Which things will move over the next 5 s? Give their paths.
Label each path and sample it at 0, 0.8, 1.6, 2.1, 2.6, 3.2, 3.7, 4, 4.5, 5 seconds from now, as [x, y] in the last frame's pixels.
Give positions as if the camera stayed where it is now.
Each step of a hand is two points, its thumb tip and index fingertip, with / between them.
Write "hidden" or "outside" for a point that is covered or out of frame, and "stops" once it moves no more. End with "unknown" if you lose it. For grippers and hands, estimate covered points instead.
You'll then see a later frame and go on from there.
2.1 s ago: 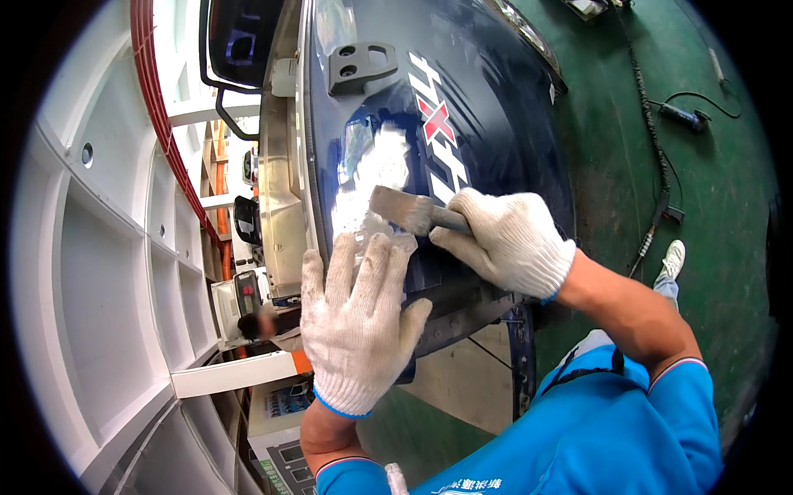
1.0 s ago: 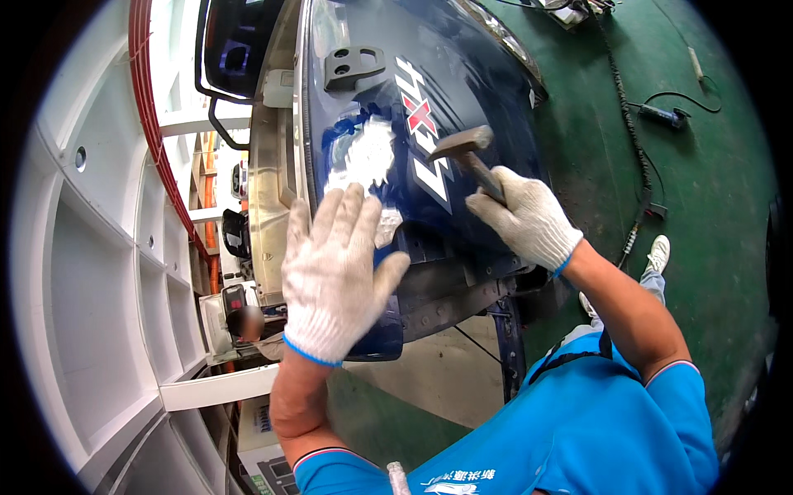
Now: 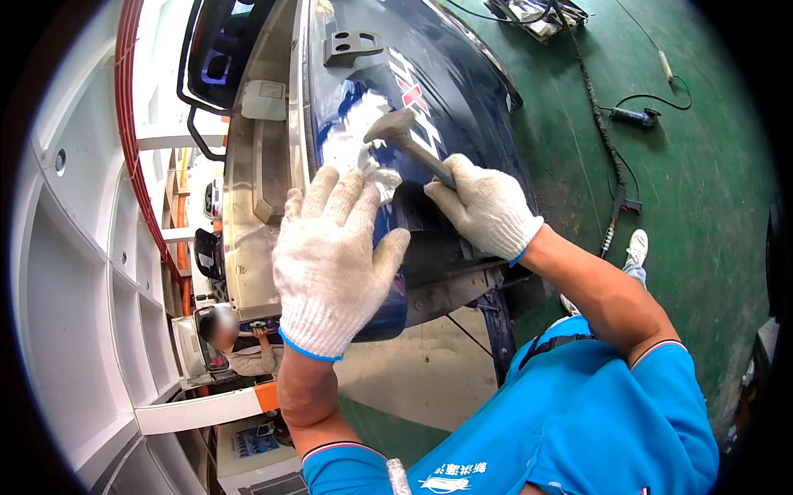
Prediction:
metal body hammer: [415, 148] [407, 142] [415, 154] [414, 154] [471, 168] [421, 188] [423, 192] [533, 142] [512, 175] [460, 173]
left hand: [392, 231]/[369, 187] [395, 232]/[376, 193] [390, 227]/[376, 207] [374, 211]/[362, 198] [371, 220]/[353, 173] [360, 253]/[341, 215] [362, 257]/[317, 208] [370, 253]/[283, 206] [356, 180]/[276, 162] [355, 196]/[279, 164]
right hand: [431, 188]/[451, 179] [427, 180]/[449, 171] [430, 191]/[452, 180] [428, 187]/[453, 178] [471, 214]/[484, 216] [434, 215]/[454, 207] [441, 216]/[461, 205] [538, 176]/[544, 180] [520, 202]/[525, 201] [452, 190]/[452, 171]

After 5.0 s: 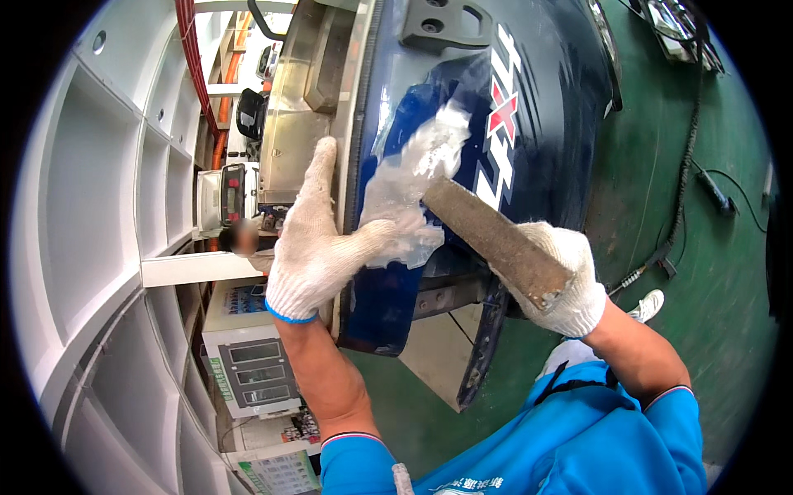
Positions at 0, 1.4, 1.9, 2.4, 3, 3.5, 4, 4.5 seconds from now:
metal body hammer: [508, 250] [464, 221] [542, 239] [629, 254] [689, 354] [703, 357] [718, 360] [746, 304]
left hand: [394, 227]/[322, 146] [391, 220]/[326, 142] [388, 206]/[318, 141] [386, 203]/[318, 123] [390, 247]/[315, 184] [392, 212]/[345, 154] [387, 212]/[323, 161] [317, 344]/[284, 326]
right hand: [492, 265]/[502, 244] [463, 253]/[481, 235] [533, 270]/[539, 257] [626, 281]/[633, 280] [678, 369]/[677, 373] [662, 428]/[662, 430] [711, 371]/[708, 380] [747, 319]/[749, 325]

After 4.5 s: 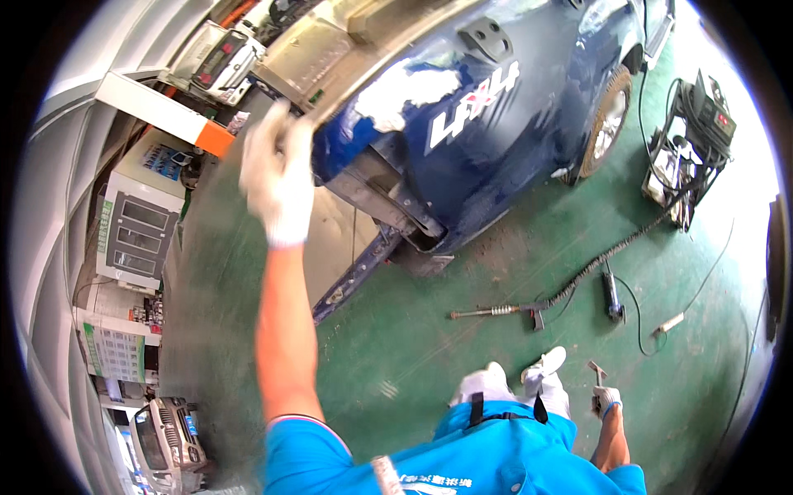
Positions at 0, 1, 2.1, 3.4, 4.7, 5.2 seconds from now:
metal body hammer: [598, 377] hidden [593, 332] hidden [589, 313] [589, 313]
slide-hammer dent puller welding gun: [504, 311] [504, 311] [504, 311] [506, 314] [657, 247] [667, 198]
cigarette: [388, 476] outside [503, 369] hidden hidden hidden
left hand: [298, 127]/[281, 108] outside [513, 366]/[509, 350] [488, 376]/[476, 385] [559, 201]/[545, 140] [408, 127]/[409, 90]
right hand: [595, 389]/[595, 395] [597, 334]/[598, 334] [593, 339]/[596, 345] [562, 313]/[560, 314] [695, 339]/[670, 335] [685, 320]/[667, 322]

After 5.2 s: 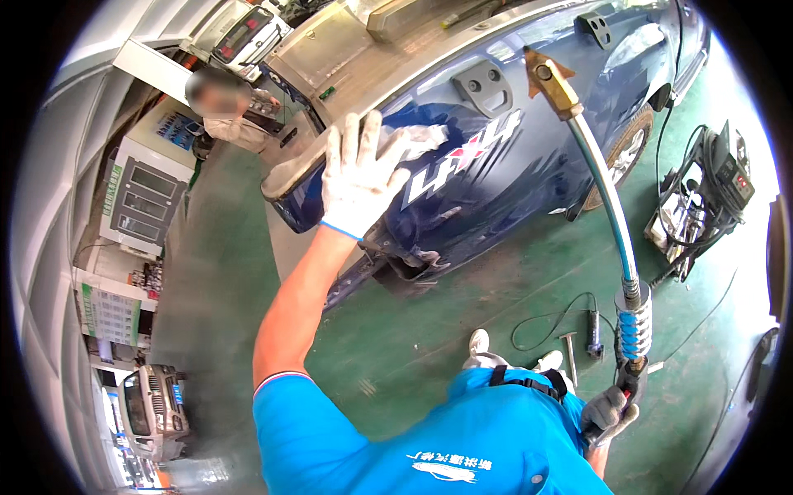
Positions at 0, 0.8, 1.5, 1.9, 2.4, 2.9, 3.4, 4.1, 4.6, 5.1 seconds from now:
slide-hammer dent puller welding gun: [633, 324] [329, 286] [333, 274] [344, 263] [293, 239] [291, 235] [359, 282] [383, 307] [393, 307] [448, 310]
left hand: [400, 173]/[404, 136] [499, 227]/[530, 235] [467, 203]/[499, 207] [468, 200]/[502, 203] [450, 191]/[494, 181] [436, 193]/[460, 192] [374, 136]/[383, 144] [382, 170]/[400, 174] [375, 196]/[422, 193] [430, 236]/[454, 228]
right hand: [638, 406]/[619, 404] [595, 471]/[592, 447] [593, 452]/[592, 422] [603, 454]/[628, 402] [632, 477]/[668, 427] outside/[666, 447] [636, 489]/[662, 439] [577, 472]/[590, 434] [577, 466]/[581, 437] [569, 446]/[563, 422]

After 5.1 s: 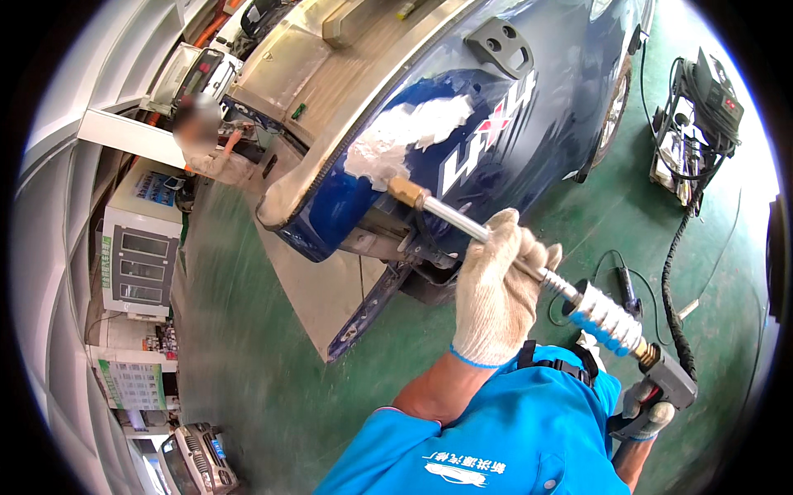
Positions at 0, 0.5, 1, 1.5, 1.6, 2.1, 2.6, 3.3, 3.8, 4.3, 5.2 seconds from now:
slide-hammer dent puller welding gun: [605, 319] [611, 316] [611, 313] [618, 313] [619, 318] [642, 347] [613, 315] [611, 317] [594, 301] [607, 315] [613, 307]
left hand: [489, 230]/[513, 213] [483, 181]/[531, 193] [482, 176]/[526, 190] [554, 206]/[588, 199] [588, 238]/[607, 227] [629, 287]/[646, 266] [526, 195]/[552, 201] [522, 200]/[554, 198] [555, 210]/[582, 215] [382, 142]/[413, 139] [472, 167]/[485, 155]
right hand: [659, 410]/[644, 389] [663, 413]/[658, 371] [664, 417]/[655, 384] [666, 428]/[672, 360] [667, 427]/[670, 364] [676, 446]/[685, 388] [657, 422]/[659, 371] [651, 423]/[662, 366] [651, 431]/[652, 377] [652, 426]/[648, 383] [655, 409]/[654, 359]

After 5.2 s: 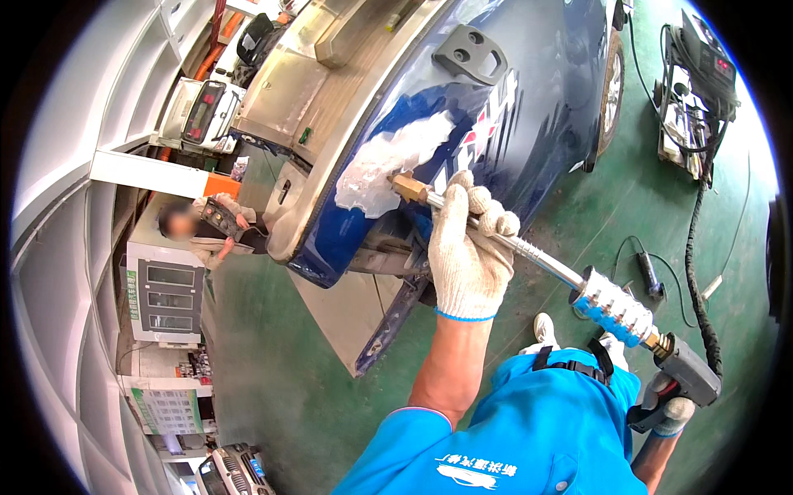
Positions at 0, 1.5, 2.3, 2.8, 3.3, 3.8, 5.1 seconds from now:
slide-hammer dent puller welding gun: [613, 309] [631, 293] [638, 305] [623, 314] [692, 281] [678, 313] [649, 327]
left hand: [451, 188]/[461, 175] [463, 170]/[469, 154] [594, 226]/[612, 199] [374, 166]/[390, 177] [383, 232]/[372, 176] [384, 232]/[397, 168] [382, 256]/[381, 211]
right hand: [671, 406]/[671, 352] [691, 399]/[682, 375] [689, 425]/[700, 361] [686, 422]/[690, 364] [674, 381]/[666, 330] [634, 396]/[641, 339] [625, 423]/[633, 372]

